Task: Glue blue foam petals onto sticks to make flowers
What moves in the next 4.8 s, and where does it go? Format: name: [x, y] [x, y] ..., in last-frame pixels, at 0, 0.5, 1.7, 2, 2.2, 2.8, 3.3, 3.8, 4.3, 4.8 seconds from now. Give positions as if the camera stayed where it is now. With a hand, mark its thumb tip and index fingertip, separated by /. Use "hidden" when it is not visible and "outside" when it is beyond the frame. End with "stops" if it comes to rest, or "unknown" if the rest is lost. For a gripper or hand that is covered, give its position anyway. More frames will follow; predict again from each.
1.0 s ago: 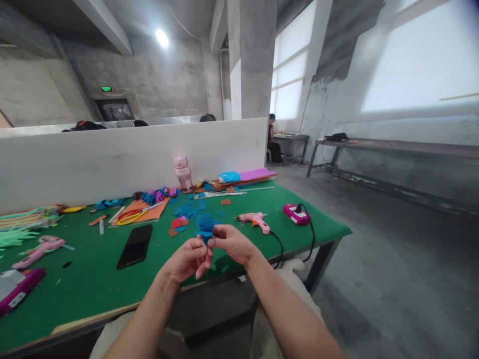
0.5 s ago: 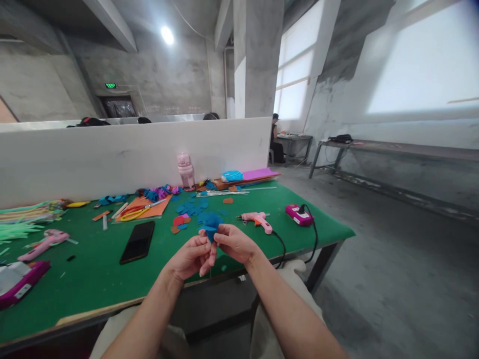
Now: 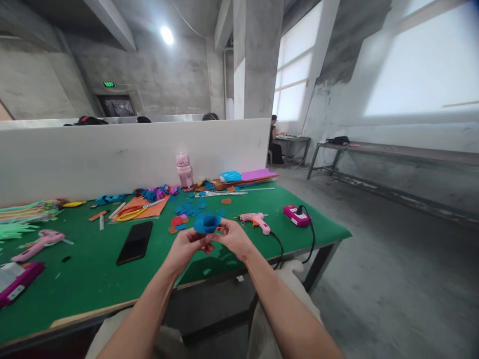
left hand: [212, 239]/[213, 238] [201, 229]/[202, 227] [202, 231]/[202, 233] [203, 232]/[202, 236] [203, 232]/[203, 234] [201, 231]/[200, 232] stops
right hand: [207, 237]/[206, 228] [216, 221]/[213, 222] [217, 218]/[211, 219] [219, 217]/[211, 223] [220, 216]/[214, 228] [218, 217]/[214, 227] [217, 219]/[211, 225] [217, 220]/[211, 223] [215, 224]/[211, 217] [213, 226]/[211, 218]

